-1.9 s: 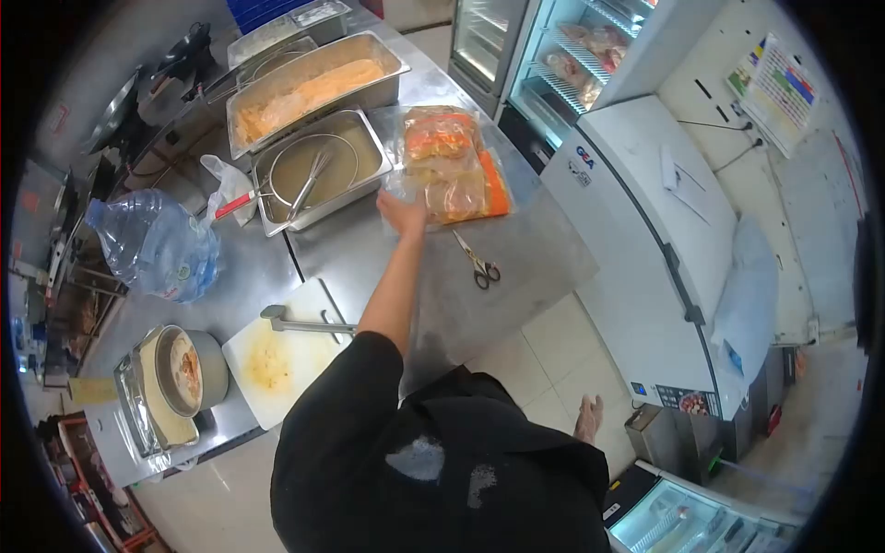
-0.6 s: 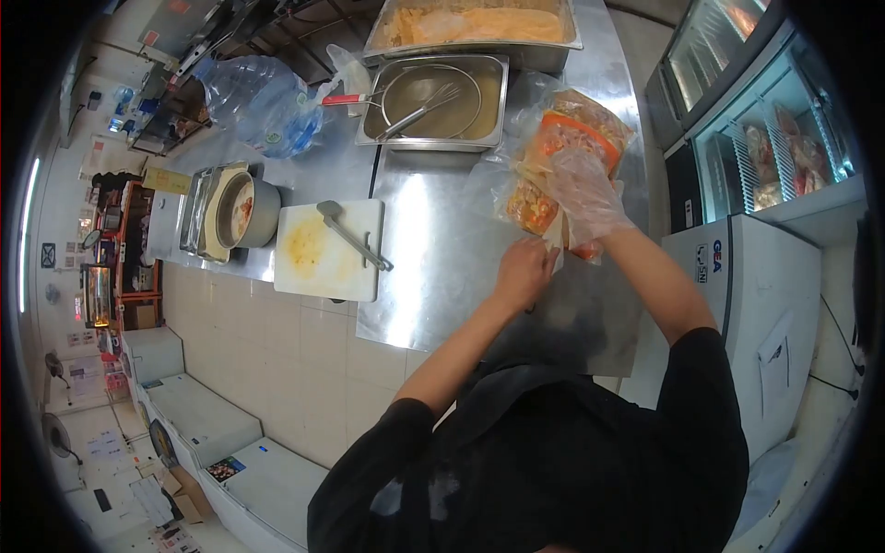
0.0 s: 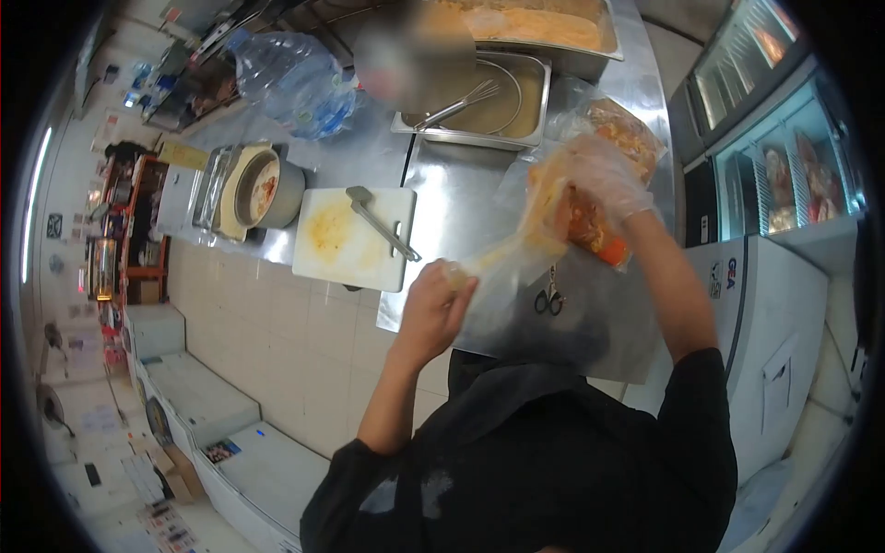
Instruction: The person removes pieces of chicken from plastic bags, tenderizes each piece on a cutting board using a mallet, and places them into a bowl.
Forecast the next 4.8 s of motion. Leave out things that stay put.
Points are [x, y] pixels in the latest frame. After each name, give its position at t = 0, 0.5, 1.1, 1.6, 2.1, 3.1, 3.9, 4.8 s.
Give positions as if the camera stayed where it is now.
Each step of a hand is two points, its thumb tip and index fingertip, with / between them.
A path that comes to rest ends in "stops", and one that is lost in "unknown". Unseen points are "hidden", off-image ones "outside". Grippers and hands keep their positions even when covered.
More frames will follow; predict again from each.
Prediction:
open clear and orange chicken bag: [556, 200] [423, 244] [419, 240] [364, 264] stops
metal meat mallet: [379, 224] [379, 224] [379, 224] [379, 224] [371, 222] [353, 218] [338, 239] [311, 241]
marinated chicken piece: hidden hidden hidden [411, 214] [337, 222] [341, 229] stops
left hand: [472, 283]/[464, 292] [368, 272]/[371, 276] [329, 296]/[330, 295] [343, 389]/[341, 386] [314, 346]/[319, 349] [327, 354]/[331, 356] [340, 370]/[344, 373] [342, 372]/[345, 375]
right hand: [573, 170]/[566, 163] [427, 230]/[428, 225] [402, 227]/[405, 220] [371, 222]/[374, 205] [305, 230]/[312, 213] [330, 231]/[336, 232] [335, 265]/[343, 257] [315, 255]/[327, 256]

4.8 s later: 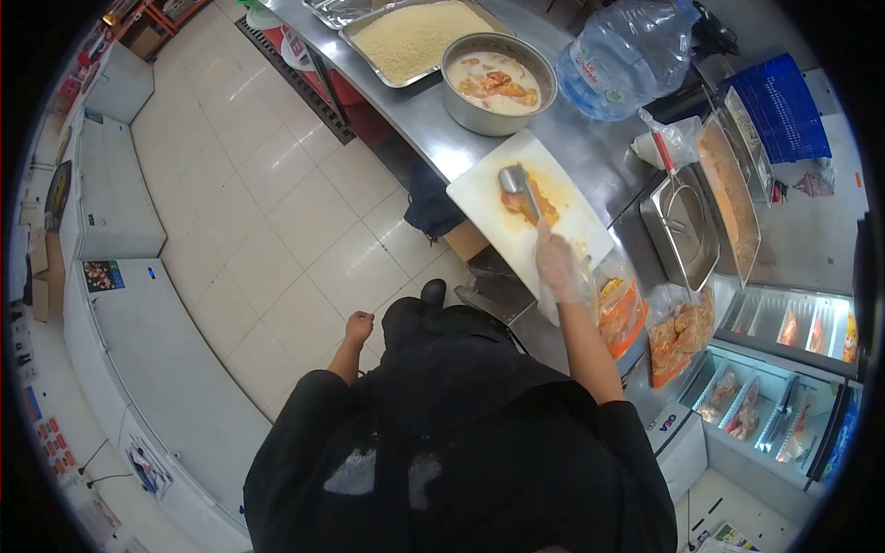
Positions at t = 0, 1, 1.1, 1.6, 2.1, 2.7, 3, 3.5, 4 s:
metal meat mallet: [527, 198] [565, 209] stops
marinated chicken piece: [530, 203] [520, 194] [520, 192] [512, 109] [500, 83] stops
left hand: [372, 315]/[368, 318] [360, 315]/[360, 318] [362, 316]/[362, 320] [361, 325]/[362, 329] [366, 328]/[366, 330] [385, 275]/[386, 277] [366, 307]/[364, 315] [360, 321]/[362, 330] [368, 311]/[368, 312]
right hand: [548, 232]/[549, 239] [531, 199]/[548, 207] [528, 197]/[546, 204] [529, 93]/[529, 91] [582, 224]/[588, 219] [616, 294]/[622, 291] [616, 278]/[621, 278] [625, 288]/[630, 283] [656, 332]/[659, 318]

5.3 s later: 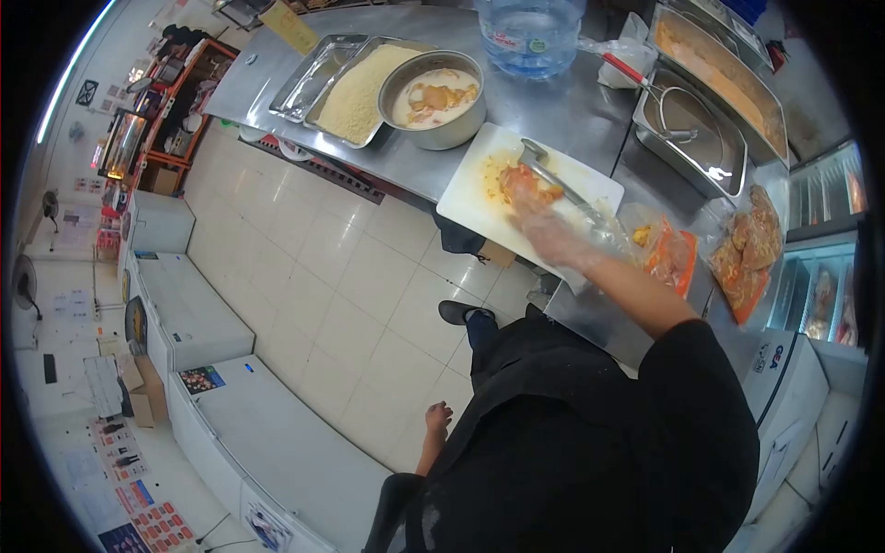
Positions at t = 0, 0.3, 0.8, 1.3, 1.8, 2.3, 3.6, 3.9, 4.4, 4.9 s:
metal meat mallet: [559, 182] [552, 176] [634, 78] [554, 212] [564, 152] [566, 173] [578, 177] stops
marinated chicken piece: [524, 187] [442, 93] stops
left hand: [444, 400]/[446, 401] [445, 395]/[445, 394] [441, 383]/[443, 385] [440, 376]/[442, 377] [440, 380]/[441, 381] [442, 383]/[444, 385] [436, 355]/[438, 355] [441, 361]/[441, 365] [454, 379]/[456, 387] [446, 357]/[447, 359]
right hand: [526, 226]/[519, 205] [585, 212]/[581, 195] [616, 151]/[614, 153] [577, 235]/[584, 236] [555, 218]/[559, 222] [575, 200]/[586, 198] [640, 249]/[646, 235] [634, 233]/[639, 228] [639, 230]/[639, 217] [655, 217]/[661, 224]

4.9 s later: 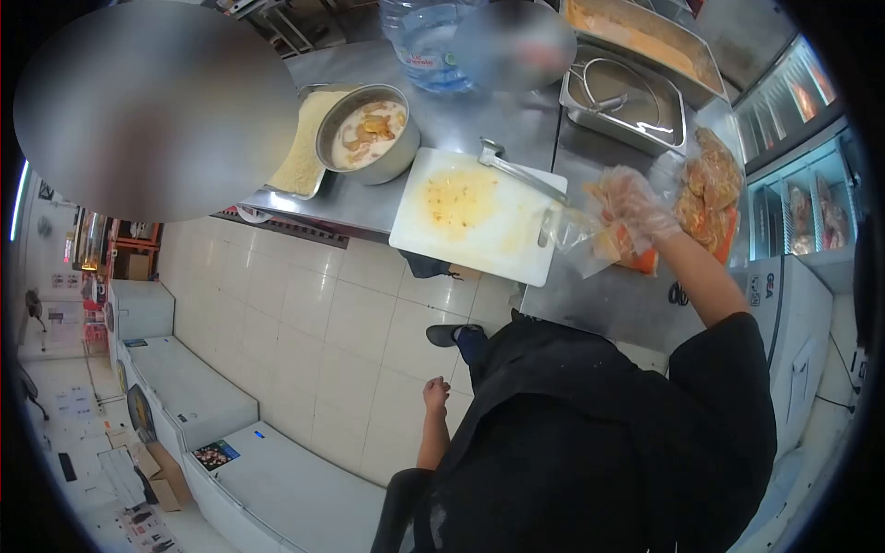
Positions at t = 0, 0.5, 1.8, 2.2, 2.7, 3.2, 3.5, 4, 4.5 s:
metal meat mallet: [519, 171] hidden hidden [499, 213] [468, 217] [455, 198] [475, 180] [493, 178] [509, 184]
marinated chicken piece: [606, 196] [486, 184] [464, 208] stops
left hand: [442, 378]/[444, 379] [447, 391]/[450, 392] [443, 395]/[445, 397] [444, 389]/[447, 392] [448, 397]/[450, 398] [447, 399]/[449, 400] [440, 394]/[444, 396] [435, 382]/[438, 385] [379, 332]/[381, 336]
right hand: [601, 189]/[610, 194] [467, 156]/[480, 154] [532, 195]/[545, 190] [513, 221]/[520, 215] [479, 228]/[488, 230] [480, 224]/[482, 216] [505, 217]/[500, 206] [512, 189]/[517, 182] [482, 201]/[494, 195]

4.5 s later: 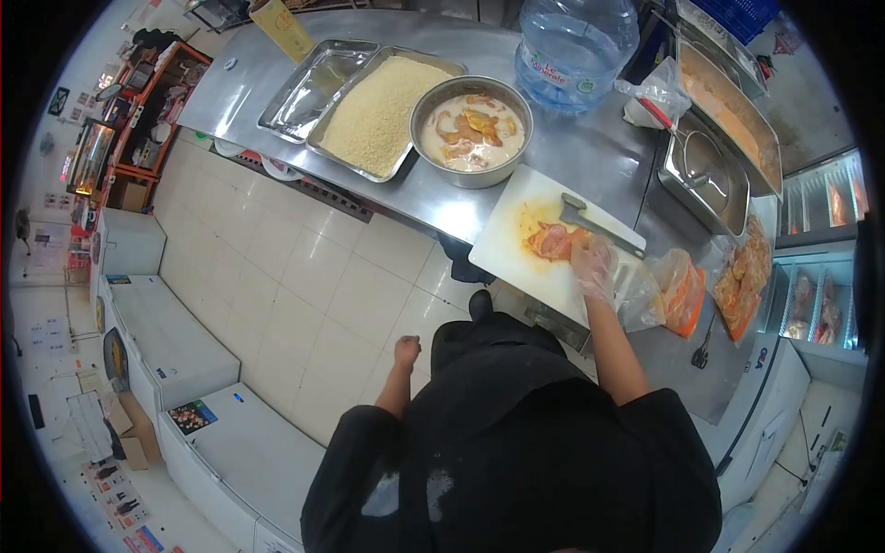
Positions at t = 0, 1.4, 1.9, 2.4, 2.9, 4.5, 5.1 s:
metal meat mallet: [597, 228] [597, 228] [597, 228] [597, 228] [597, 228] [622, 269] [620, 275]
marinated chicken piece: [556, 242] [469, 131] stops
left hand: [417, 337]/[417, 340] [420, 317]/[421, 315] [425, 328]/[423, 333] [430, 338]/[428, 343] [417, 322]/[415, 327] [425, 318]/[425, 320] [420, 326]/[420, 330]
right hand: [580, 245]/[589, 241] [664, 292]/[669, 288] [659, 263]/[660, 262] [660, 292]/[666, 297] [682, 288]/[686, 276] [602, 306]/[611, 287] [601, 307]/[610, 293]

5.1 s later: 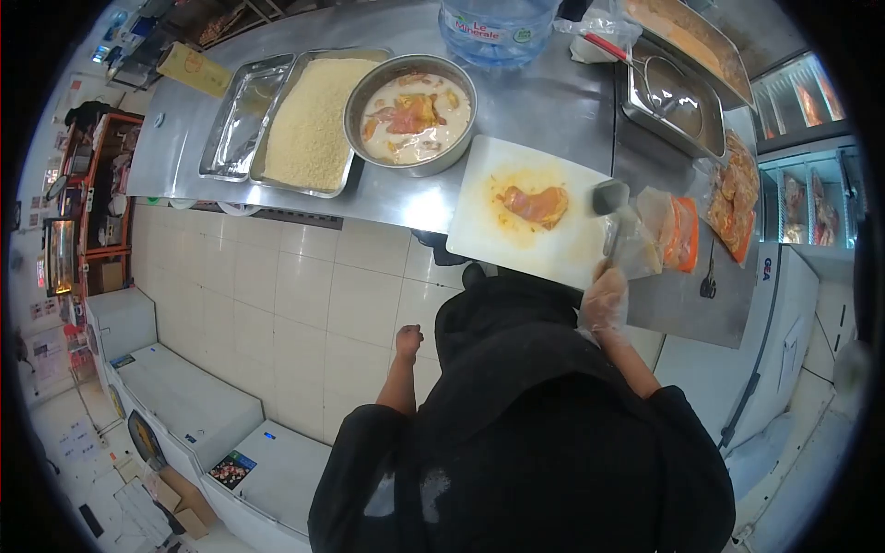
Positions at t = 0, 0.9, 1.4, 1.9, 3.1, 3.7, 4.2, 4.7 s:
metal meat mallet: [608, 228] [561, 192] [572, 198] stops
marinated chicken piece: [534, 205] [534, 205] [519, 202] [418, 115] stops
left hand: [418, 326]/[419, 329] [423, 323]/[424, 326] [421, 325]/[423, 327] [426, 336]/[428, 337] [432, 338]/[433, 344] [424, 314]/[424, 318] [419, 312]/[418, 316] [425, 308]/[428, 312]
right hand: [596, 269]/[603, 252] [583, 225]/[593, 226] [526, 200]/[535, 194] [531, 197]/[536, 183] [660, 224]/[663, 222] [655, 212]/[653, 205] [664, 215]/[658, 206] [618, 191]/[622, 178]

